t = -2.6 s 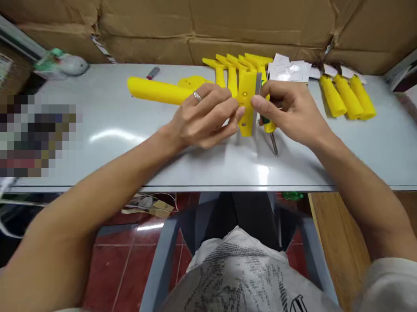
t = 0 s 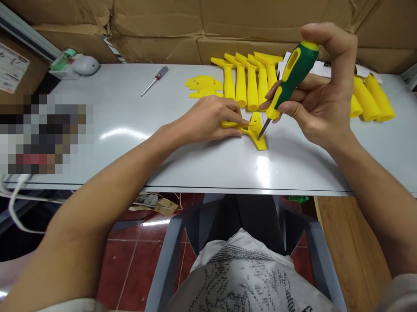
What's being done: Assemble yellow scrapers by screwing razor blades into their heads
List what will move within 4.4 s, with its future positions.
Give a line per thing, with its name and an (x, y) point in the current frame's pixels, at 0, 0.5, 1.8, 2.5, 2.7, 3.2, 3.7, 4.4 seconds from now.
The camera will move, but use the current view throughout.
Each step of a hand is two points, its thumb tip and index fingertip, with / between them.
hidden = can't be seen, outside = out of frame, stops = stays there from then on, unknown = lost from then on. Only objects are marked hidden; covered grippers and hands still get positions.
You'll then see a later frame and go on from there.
left hand: (249, 134)/(249, 129) (250, 133)/(251, 129) (238, 123)/(247, 122) (239, 124)/(250, 122) (238, 124)/(250, 123) (239, 131)/(251, 128) (244, 124)/(249, 119) (239, 121)/(251, 117)

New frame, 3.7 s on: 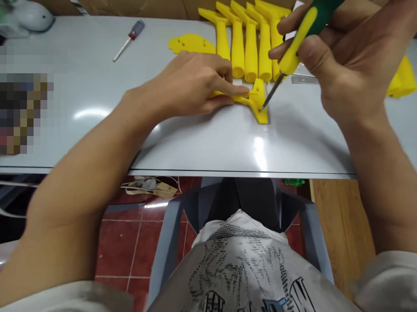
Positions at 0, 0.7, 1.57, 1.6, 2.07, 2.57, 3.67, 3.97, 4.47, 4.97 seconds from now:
yellow scraper with razor blade: (242, 100) (241, 99) (242, 99) (243, 99) (243, 110) (241, 110) (254, 88) (253, 87) (228, 83) (232, 89)
green and yellow screwdriver: (301, 42) (291, 49) (292, 50) (293, 49) (302, 39) (344, 36) (307, 100) stops
left hand: (243, 98)/(248, 94) (237, 96)/(250, 92) (239, 96)/(248, 94) (238, 96)/(247, 94) (230, 112)/(239, 110) (236, 112)/(251, 105) (246, 96)/(261, 85) (243, 93)/(255, 80) (226, 89)/(238, 77) (229, 95)/(239, 86)
right hand: (294, 50)/outside (287, 69)/outside (276, 95)/outside (280, 91)/outside (301, 60)/outside (302, 45)/outside (264, 71)/(285, 80) (284, 26)/(288, 78) (273, 95)/(265, 99) (278, 91)/(271, 96)

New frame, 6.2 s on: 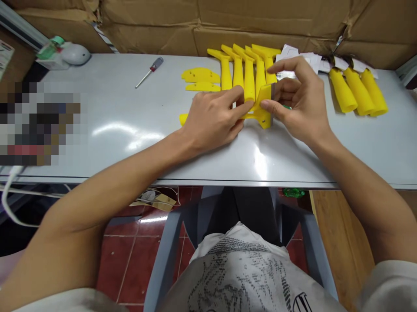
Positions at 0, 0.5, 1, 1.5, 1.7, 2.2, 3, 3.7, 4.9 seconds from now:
yellow scraper with razor blade: (250, 113) (243, 100) (228, 88) (218, 85) (207, 74) (220, 94) (231, 104) (231, 104) (238, 122)
small metal screw: hidden hidden hidden hidden (255, 116) (264, 94) (251, 110) (251, 112) hidden
left hand: (238, 117)/(252, 107) (239, 108)/(258, 82) (240, 110)/(234, 103) (247, 105)/(232, 96) (243, 88)/(227, 85) (240, 105)/(233, 109) (255, 112)/(238, 120) (253, 117)/(234, 122) (244, 121)/(243, 123)
right hand: (253, 99)/(262, 77) (266, 75)/(273, 88) (267, 108)/(263, 111) (266, 111)/(262, 121) (262, 114)/(254, 118) (266, 90)/(261, 86) (252, 108)/(252, 74) (250, 107)/(251, 77) unknown

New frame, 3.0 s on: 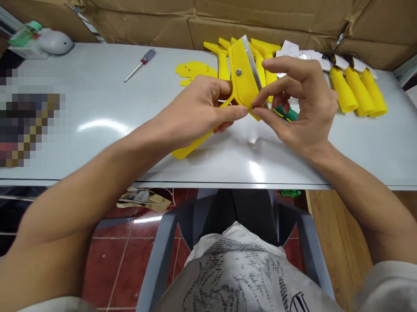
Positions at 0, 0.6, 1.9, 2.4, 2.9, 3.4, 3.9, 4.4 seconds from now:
yellow scraper with razor blade: (229, 101) (230, 102) (237, 121) stops
green and yellow screwdriver: (291, 115) (291, 115) hidden (326, 44) (308, 56) (306, 53) (301, 60) hidden
left hand: (256, 111)/(237, 119) (253, 116)/(233, 121) (243, 120)/(242, 122) (252, 120)/(249, 127) (252, 120)/(247, 127) (253, 120)/(248, 127) (253, 119)/(250, 122) (253, 119)/(248, 123)

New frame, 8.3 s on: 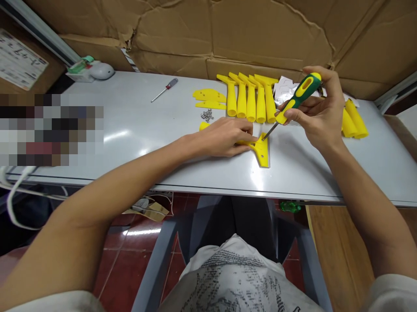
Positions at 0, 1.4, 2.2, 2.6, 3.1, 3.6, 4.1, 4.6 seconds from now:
green and yellow screwdriver: (293, 103) (283, 108) (287, 104) (288, 103) (296, 97) (299, 97) (289, 100) (286, 103)
left hand: (248, 144)/(255, 143) (249, 151)/(248, 148) (242, 144)/(244, 140) (247, 144)/(246, 141) (247, 143)/(244, 140) stops
right hand: (273, 115)/(303, 75) (277, 141)/(293, 61) unknown

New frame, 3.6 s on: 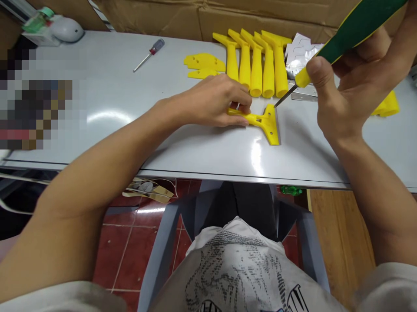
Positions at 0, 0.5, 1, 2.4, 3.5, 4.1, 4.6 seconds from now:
green and yellow screwdriver: (326, 55) (311, 60) (307, 63) hidden (303, 65) (317, 64) (319, 61)
right hand: (310, 74)/(394, 1) (309, 115)/outside (300, 111)/outside unknown

